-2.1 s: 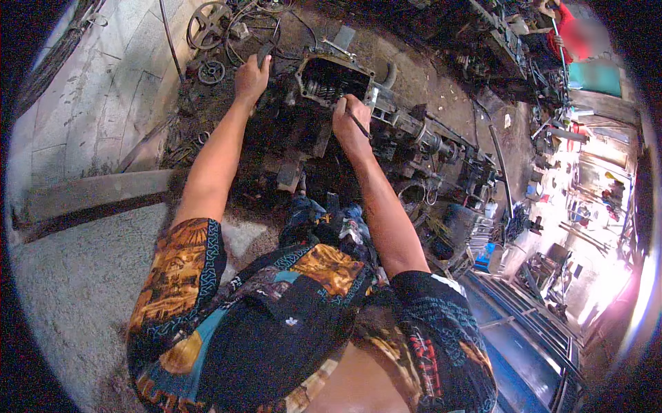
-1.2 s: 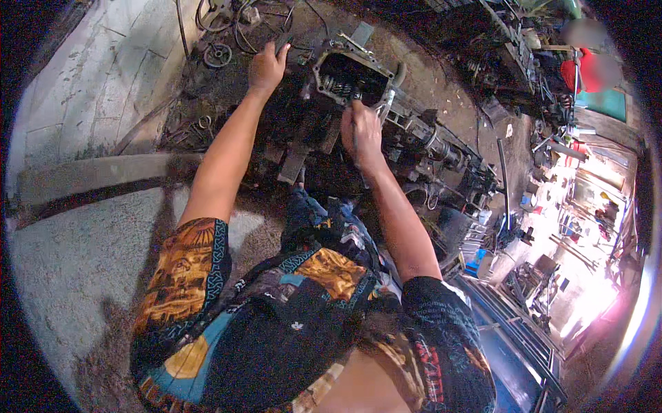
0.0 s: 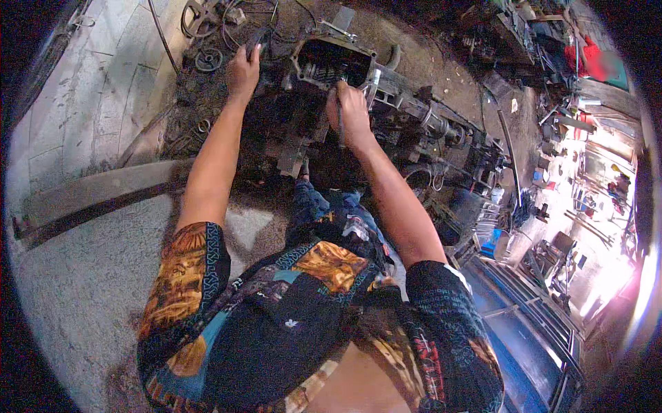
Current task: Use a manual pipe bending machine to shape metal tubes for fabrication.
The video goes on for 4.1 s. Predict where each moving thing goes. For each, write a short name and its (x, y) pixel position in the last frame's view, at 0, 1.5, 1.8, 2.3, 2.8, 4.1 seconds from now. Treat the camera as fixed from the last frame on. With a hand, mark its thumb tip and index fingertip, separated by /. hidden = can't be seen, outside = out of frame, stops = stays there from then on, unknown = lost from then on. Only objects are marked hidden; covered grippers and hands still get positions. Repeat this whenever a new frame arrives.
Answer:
short thin metal rod: (340, 119) (453, 205) (457, 179) (475, 173) (493, 167) hidden
long steel handle bar on sliding clamp: (511, 155) (511, 155) (511, 155) (511, 155) (511, 155) (496, 148)
left hand: (257, 47)/(247, 49) (376, 165)/(375, 144) (415, 191)/(420, 172) (389, 203)/(385, 185) (346, 180)/(347, 182) (339, 178)/(335, 167)
right hand: (332, 95)/(339, 92) (447, 224)/(446, 220) (453, 186)/(457, 182) (456, 178)/(457, 176) (481, 179)/(484, 174) (499, 149)/(493, 139)

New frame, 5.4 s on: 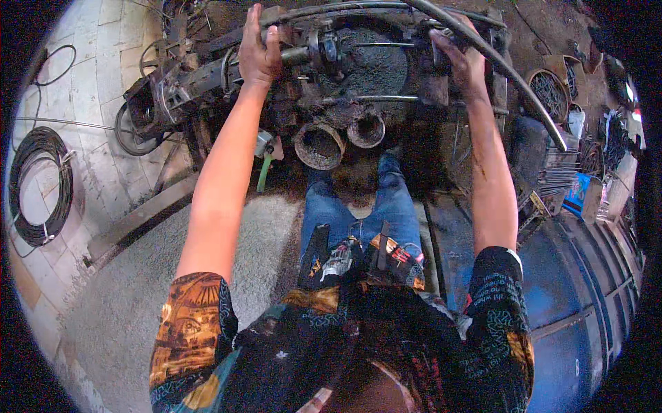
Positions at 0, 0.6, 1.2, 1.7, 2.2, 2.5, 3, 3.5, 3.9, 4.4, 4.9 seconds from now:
long steel handle bar on sliding clamp: (474, 37) (464, 38) (466, 40) (456, 36) (450, 33) (445, 30) (442, 30) (442, 29) (441, 33) (452, 40) (429, 25)
right hand: (433, 32)/(437, 14) (411, 29)/(417, 6) (415, 30)/(426, 20) (415, 33)/(424, 18) (413, 34)/(421, 11) (414, 34)/(422, 12) (412, 34)/(421, 8) (413, 33)/(421, 9) (411, 34)/(420, 10) (403, 26)/(416, 4) (401, 63)/(436, 40)

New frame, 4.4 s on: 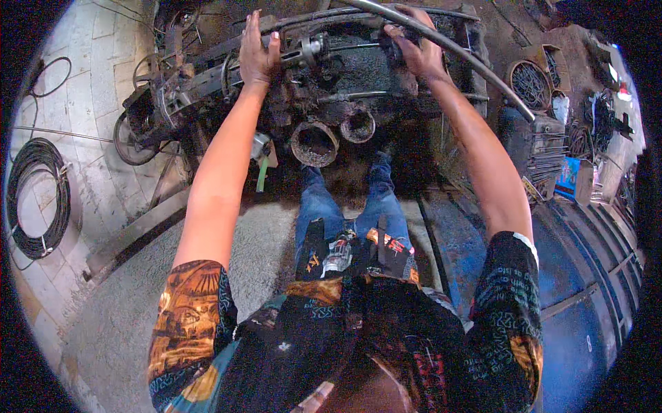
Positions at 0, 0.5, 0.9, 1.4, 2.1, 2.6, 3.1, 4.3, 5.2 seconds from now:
long steel handle bar on sliding clamp: (428, 33) (406, 21) (411, 21) (408, 20) (406, 17) (403, 19) (402, 20) (401, 21) (397, 19)
left hand: (276, 33)/(257, 12) (278, 50)/(253, 32) (268, 153)/(244, 139) (278, 167)/(252, 160) (279, 173)/(252, 170) stops
right hand: (385, 26)/(396, 6) (386, 60)/(415, 36) (400, 24)/(411, 9) (392, 36)/(406, 4) (389, 33)/(401, 4) (387, 34)/(396, 3) (385, 34)/(395, 5) (386, 33)/(393, 7) (381, 35)/(389, 7)

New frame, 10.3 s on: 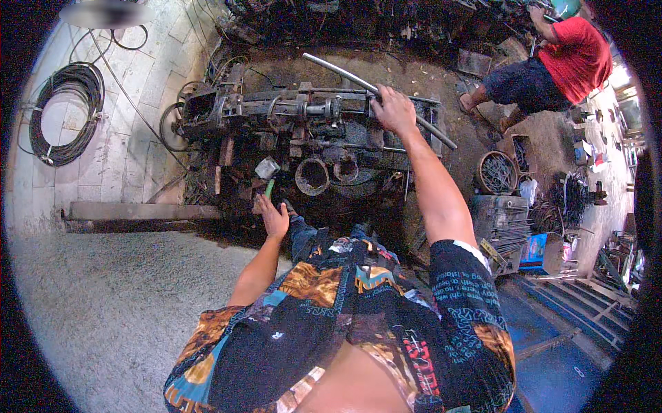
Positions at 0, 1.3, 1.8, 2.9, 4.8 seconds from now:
right hand: (373, 100)/(381, 84) (371, 114)/(379, 84) stops

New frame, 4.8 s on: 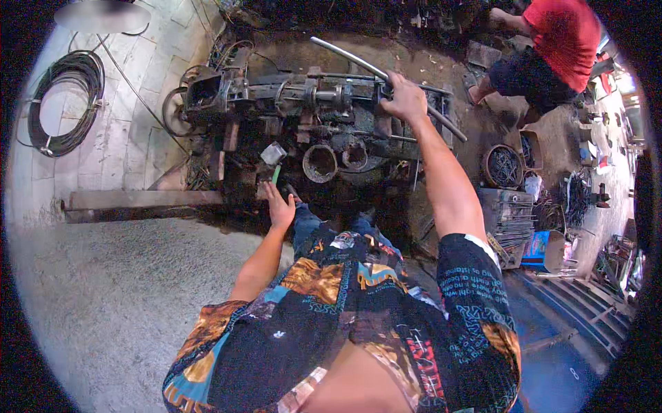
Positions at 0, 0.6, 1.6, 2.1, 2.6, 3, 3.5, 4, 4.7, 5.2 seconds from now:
right hand: (385, 100)/(389, 71) (378, 91)/(395, 67) (380, 95)/(394, 72) (378, 86)/(394, 74) (377, 83)/(392, 75) stops

